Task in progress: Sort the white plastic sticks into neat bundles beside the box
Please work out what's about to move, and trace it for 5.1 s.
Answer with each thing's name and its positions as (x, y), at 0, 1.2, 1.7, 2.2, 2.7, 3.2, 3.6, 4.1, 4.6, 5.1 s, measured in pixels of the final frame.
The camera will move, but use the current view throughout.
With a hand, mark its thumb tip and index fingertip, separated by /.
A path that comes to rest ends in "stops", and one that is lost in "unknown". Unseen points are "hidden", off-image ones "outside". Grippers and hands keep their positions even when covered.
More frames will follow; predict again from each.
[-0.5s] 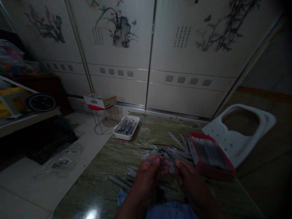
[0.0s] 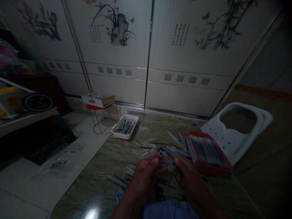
translucent pen barrel: (165, 161) (180, 154) (177, 154) (177, 154) (171, 158) (170, 159) (169, 159) (161, 161) (157, 164) (157, 167)
left hand: (159, 157)/(162, 158) (161, 186)/(166, 183) (161, 190)/(163, 184) (155, 161)/(156, 164) (150, 155)/(151, 161) (151, 155)/(152, 161) (151, 155)/(151, 161) (147, 152)/(149, 153) (148, 154)/(149, 151) (147, 155)/(149, 151)
right hand: (175, 158)/(176, 172) (191, 153)/(190, 158) (188, 154)/(187, 160) (189, 154)/(188, 160) (187, 154)/(188, 164) (185, 155)/(186, 163) (185, 155)/(185, 163) (170, 164)/(171, 168) (161, 170)/(158, 169) (160, 174)/(156, 171)

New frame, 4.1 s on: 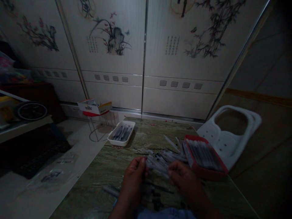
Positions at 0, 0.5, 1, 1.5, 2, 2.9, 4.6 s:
translucent pen barrel: (160, 168) (155, 171) (155, 174) (174, 198) (228, 216) (231, 146) hidden
left hand: (145, 159)/(148, 160) (146, 161)/(148, 157) (145, 161)/(147, 157) (162, 182)/(161, 171) outside/(161, 207) outside/(167, 213) outside
right hand: (168, 170)/(169, 174) (160, 177)/(156, 176) (159, 182)/(154, 178) (184, 214)/(172, 202) outside/(220, 210) (238, 170)/(227, 157) (204, 162)/(201, 154)

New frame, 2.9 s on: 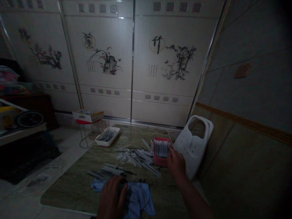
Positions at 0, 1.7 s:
right hand: (171, 155)/(169, 148) (157, 154)/(158, 149)

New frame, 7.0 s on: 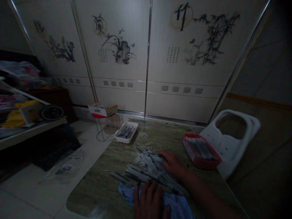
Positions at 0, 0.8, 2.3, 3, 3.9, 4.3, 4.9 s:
left hand: (165, 205)/(162, 189) (163, 209)/(164, 195) outside/(164, 212) (168, 216)/(166, 204) (154, 203)/(154, 194) (155, 199)/(154, 191) (156, 199)/(155, 192)
right hand: (165, 162)/(158, 155) (186, 168)/(184, 160) (181, 194)/(178, 191) unknown

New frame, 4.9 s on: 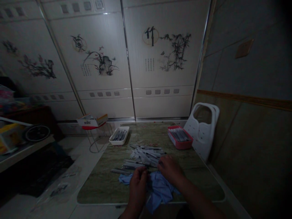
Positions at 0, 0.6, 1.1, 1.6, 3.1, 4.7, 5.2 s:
right hand: (160, 165)/(160, 164) (157, 164)/(156, 164) (174, 142)/(174, 142) (162, 162)/(163, 162) (179, 135)/(179, 135) (169, 164)/(168, 164) (167, 168)/(168, 168)

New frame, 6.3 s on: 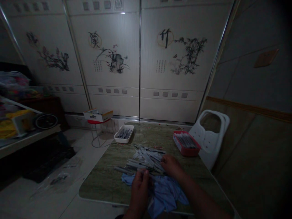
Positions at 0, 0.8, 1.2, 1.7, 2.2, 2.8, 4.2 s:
pen with black tip: hidden (150, 178) (148, 175) (146, 171) (142, 171) (142, 172) (145, 172)
thin pen refill: (158, 160) (159, 182) (166, 173) (171, 169) hidden hidden hidden
left hand: (148, 172)/(150, 175) (150, 172)/(150, 174) (147, 170)/(146, 172) (140, 170)/(138, 170) (138, 170)/(138, 171) (138, 170)/(137, 172) (141, 169)/(140, 171)
right hand: (163, 164)/(163, 164) (168, 189)/(163, 185) (168, 177)/(167, 178) (162, 170)/(163, 170) (151, 172)/(151, 170) (159, 171)/(153, 168) (169, 174)/(170, 177)

